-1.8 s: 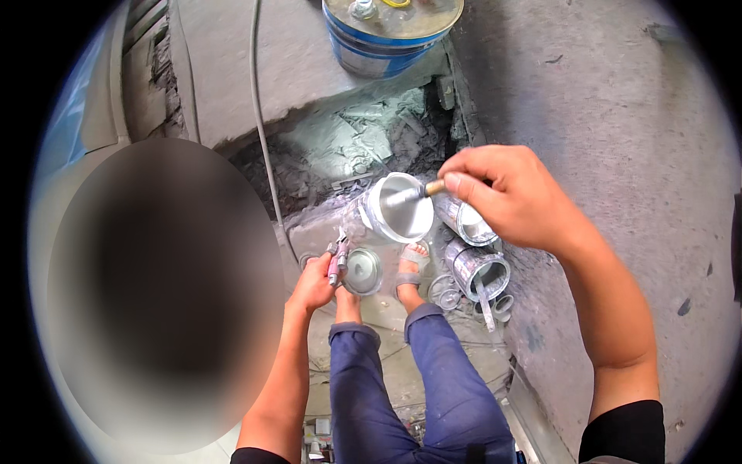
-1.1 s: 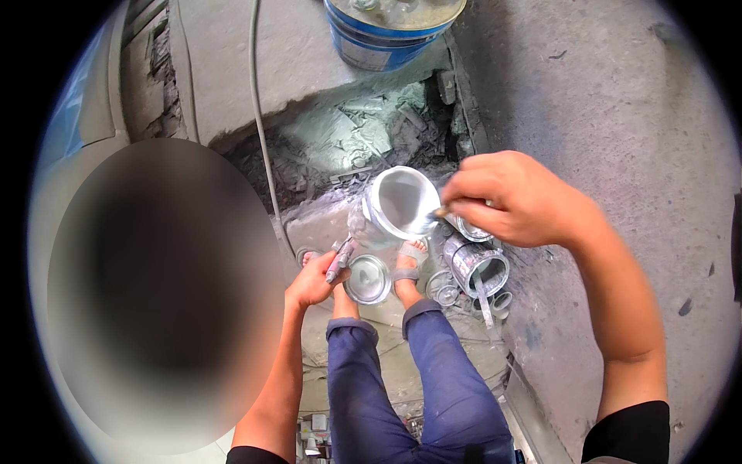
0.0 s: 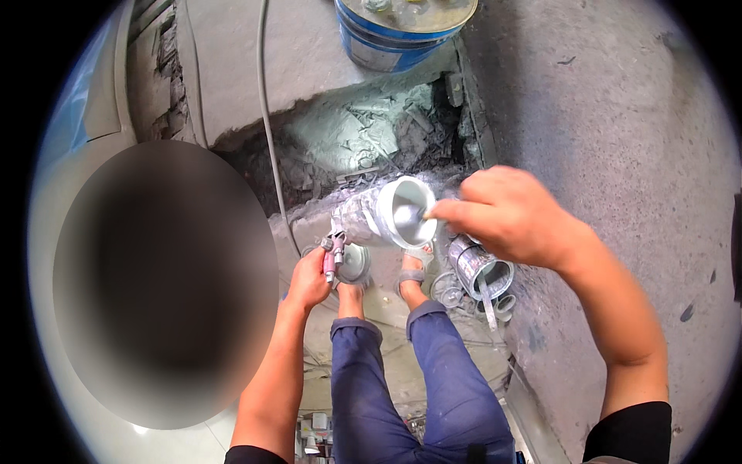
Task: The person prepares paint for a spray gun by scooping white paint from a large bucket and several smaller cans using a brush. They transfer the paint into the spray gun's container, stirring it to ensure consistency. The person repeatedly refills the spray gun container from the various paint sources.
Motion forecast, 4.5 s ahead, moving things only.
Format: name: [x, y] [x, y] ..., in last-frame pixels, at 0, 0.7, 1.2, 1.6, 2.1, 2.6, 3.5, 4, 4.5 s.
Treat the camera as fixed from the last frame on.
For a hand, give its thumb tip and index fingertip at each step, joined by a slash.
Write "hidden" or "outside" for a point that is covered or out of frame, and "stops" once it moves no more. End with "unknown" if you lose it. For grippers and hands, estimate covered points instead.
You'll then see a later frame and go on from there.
spray gun with paint cup: [365, 217] [362, 216] [358, 196] [363, 192] [365, 200] [368, 204] [422, 211] [424, 216] [423, 226]
wooden-handled paintbrush: [422, 216] [458, 202] [500, 170] [461, 199] [467, 186] [504, 169] [492, 142] [496, 166] [533, 144]
round gray cup lid: [352, 263] [352, 256] [359, 260] [371, 264] [378, 282] [380, 293] [392, 265] stops
left hand: [335, 262]/[330, 258] [332, 259]/[335, 245] [340, 256]/[336, 251] [352, 259]/[349, 259] [354, 272]/[348, 274] [357, 277]/[349, 281] [376, 257]/[372, 251] [372, 261]/[372, 251] [370, 260]/[371, 250]
right hand: [465, 224]/[456, 213] [489, 223]/[488, 210] [519, 188]/[520, 181] [460, 212]/[469, 203] [491, 185]/[490, 182] [525, 166]/[519, 167] [487, 153]/[507, 137] [477, 158]/[509, 148] [521, 119]/[533, 132]

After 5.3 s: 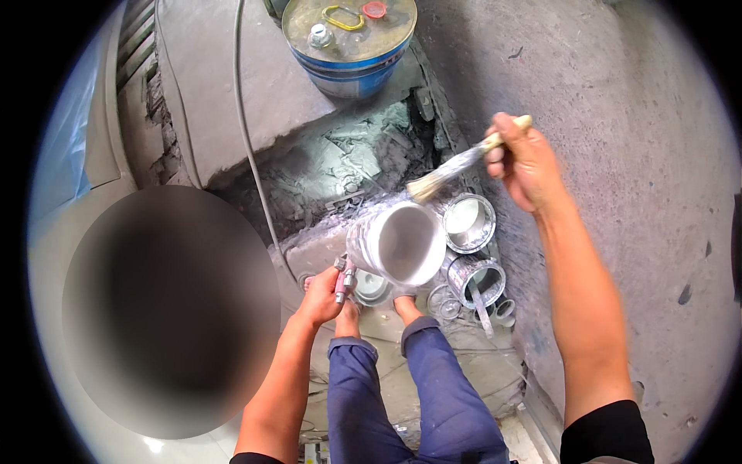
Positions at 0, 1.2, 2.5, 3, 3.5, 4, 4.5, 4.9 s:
spray gun with paint cup: [371, 247] [364, 226] [314, 261] [318, 214] [326, 202] [318, 250] [305, 258] [305, 257]
wooden-handled paintbrush: [472, 155] [489, 180] [412, 275] [445, 261] [455, 270] [456, 246] [442, 221] [432, 216]
round gray cup lid: [371, 285] [372, 300] [379, 294] [412, 268] [424, 271] [423, 245] [406, 224] [394, 221]
left hand: [349, 283]/[348, 279] [349, 296]/[345, 295] [341, 301]/[336, 304] [334, 264]/[321, 252] [338, 251]/[327, 244] [327, 282]/[318, 273] [304, 306]/[299, 300] [297, 324]/[293, 310]
right hand: [504, 118]/[499, 138] [517, 178]/[511, 181] [412, 298]/[412, 290] [432, 281]/[438, 273] [440, 285]/[445, 278] [441, 260]/[445, 253] [429, 238]/[432, 230] [418, 235]/[421, 227]

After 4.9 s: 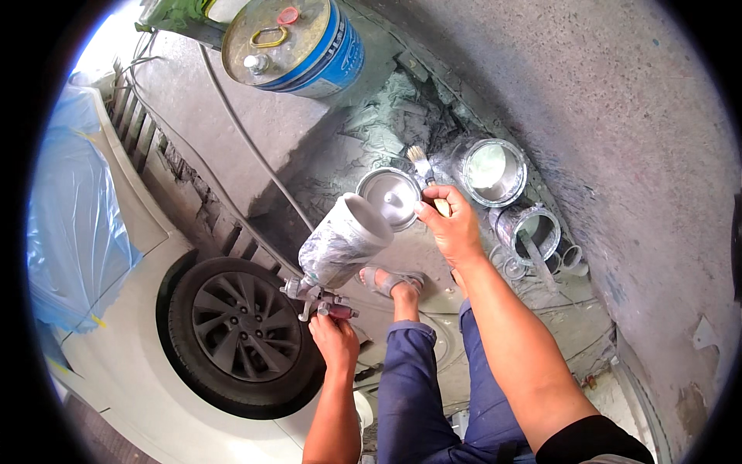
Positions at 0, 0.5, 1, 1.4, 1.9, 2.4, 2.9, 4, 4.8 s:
spray gun with paint cup: [330, 255] [328, 256] [298, 210] [294, 201] [288, 196] [297, 191] [296, 186] [314, 176] [310, 171]
wooden-handled paintbrush: [429, 180] [422, 179] [420, 189] [413, 197] [450, 178] [407, 235] [410, 219] [396, 213] [397, 222]
round gray cup lid: [390, 198] [383, 198] [381, 208] [375, 219] [368, 215] [380, 217] [384, 221] [392, 228] [395, 232]
left hand: [337, 318]/[330, 306] [345, 311]/[342, 309] [355, 248]/[359, 249] [353, 244]/[353, 247] [347, 239]/[346, 242] [357, 236]/[355, 239] [359, 237]/[355, 239] stops
right hand: [417, 205]/[423, 195] [411, 205]/[417, 195] [410, 215]/[415, 204] [403, 225]/[410, 213] [469, 185]/[459, 180] [409, 222]/[417, 225] [406, 224]/[416, 222] [390, 222]/[405, 215] [398, 231]/[408, 225]

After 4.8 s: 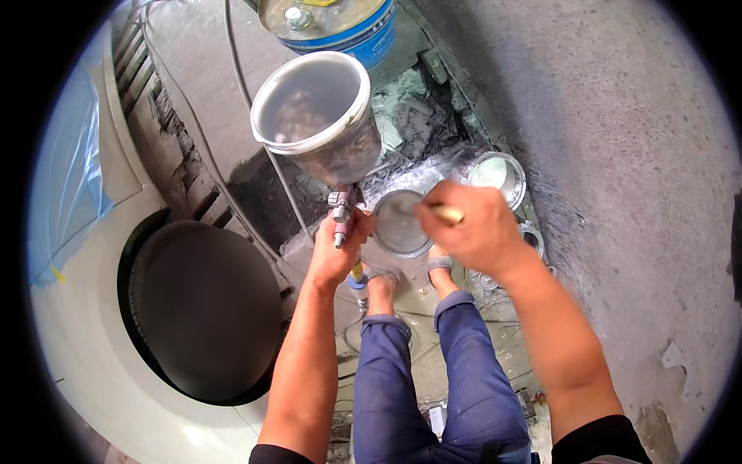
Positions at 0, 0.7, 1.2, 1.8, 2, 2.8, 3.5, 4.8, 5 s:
spray gun with paint cup: [328, 142] [322, 146] [314, 153] [323, 141] [301, 142] [292, 161] [295, 153] [274, 164] [288, 157]
wooden-handled paintbrush: [427, 211] [433, 225] [431, 218] [420, 205] [401, 245] [419, 221] [391, 224] [412, 225] [394, 207]
round gray cup lid: [403, 223] [399, 229] [395, 215] [396, 214] [391, 216] [384, 214] [382, 211] [369, 205] [373, 208]
left hand: [372, 220]/[365, 225] [367, 226]/[363, 227] [366, 224]/[360, 224] [367, 219]/[359, 220] [357, 215]/[354, 224] [352, 224]/[346, 225] [351, 219]/[349, 225] [338, 218]/[334, 220] [345, 218]/[341, 224]
right hand: [426, 221]/[437, 217] [434, 236]/[440, 230] [429, 216]/[434, 220] [418, 210]/[431, 212] [407, 247]/[419, 245] [417, 224]/[419, 223] [392, 229]/[402, 228] [408, 220]/[419, 222] [389, 210]/[404, 211]

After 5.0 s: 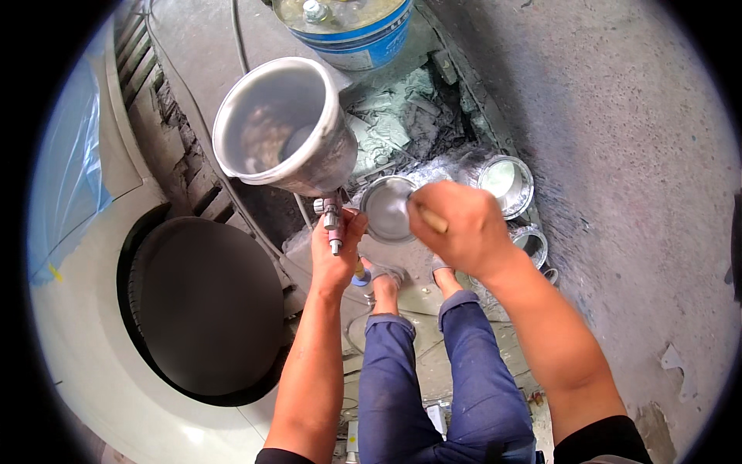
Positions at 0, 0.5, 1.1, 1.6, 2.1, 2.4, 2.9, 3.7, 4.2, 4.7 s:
spray gun with paint cup: [304, 153] [282, 161] [274, 166] [338, 181] [354, 212] [343, 196] [322, 180] [329, 181] [374, 232] [448, 251]
wooden-handled paintbrush: [420, 210] [463, 166] [433, 209] [464, 265] [538, 316] [558, 287] [549, 271] [543, 268] [543, 274] [561, 295]
round gray cup lid: [390, 209] [377, 204] [378, 211] [428, 249] [527, 285] [538, 269] [534, 266] [528, 267] [530, 268] [544, 283]
left hand: [362, 218]/[357, 223] [344, 218]/[343, 224] [341, 222]/[340, 225] [389, 250]/[385, 246] [386, 258]/[379, 264] [372, 247]/[370, 254] [353, 238]/[336, 222] [346, 233]/[325, 226] [373, 262]/[361, 268] [411, 290]/[412, 284]
right hand: [415, 213]/[429, 214] [477, 165]/[472, 163] [433, 215]/[429, 206] [454, 274]/[464, 262] [532, 304]/[538, 301] [538, 280]/[547, 278] [526, 281]/[536, 274] [525, 281]/[534, 274] [521, 283]/[530, 277] [538, 293]/[548, 292]

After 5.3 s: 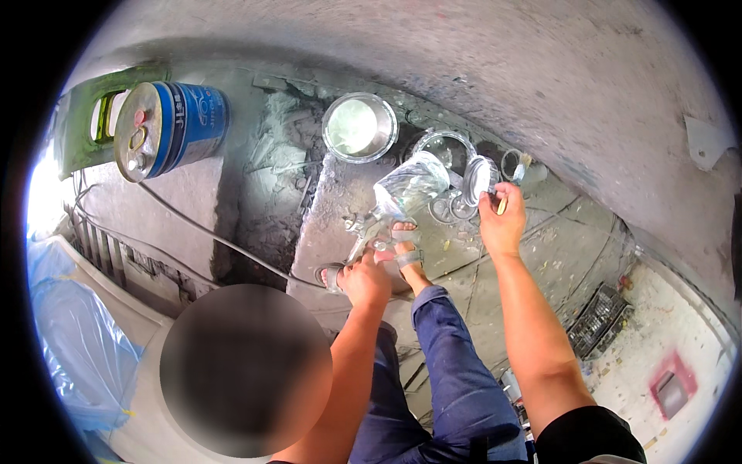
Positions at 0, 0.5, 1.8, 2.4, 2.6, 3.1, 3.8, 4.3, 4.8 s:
spray gun with paint cup: [397, 200] [297, 238] [189, 294] [212, 275] [217, 266] [226, 259] [244, 256] [277, 250] [295, 250]
wooden-handled paintbrush: [515, 182] [518, 174] [208, 155] [194, 58] [141, 99] [127, 115] [138, 184] [211, 241] [248, 250]
round gray cup lid: [480, 182] [487, 177] [221, 269] [232, 257] [236, 252] [245, 264] [270, 267] [309, 273] [330, 276]
blue metal drum with yellow handle: [170, 129] [170, 129] [170, 129] [170, 129] [170, 129] [163, 140] [155, 176] [197, 202] [216, 191]
left hand: [379, 263]/[371, 251] [330, 288]/[327, 291] [224, 291]/[229, 299] [233, 280]/[236, 284] [236, 276]/[240, 279] [240, 276]/[242, 277] [268, 282]/[269, 280] [304, 286]/[306, 284] [324, 290]/[326, 286]
right hand: [484, 195]/[497, 188] [496, 183]/[505, 175] [219, 168]/[215, 144] [196, 81]/[215, 77] [146, 111]/[150, 94] [141, 119]/[146, 118] [149, 188]/[153, 181] [215, 246]/[221, 235] [250, 250]/[252, 241]

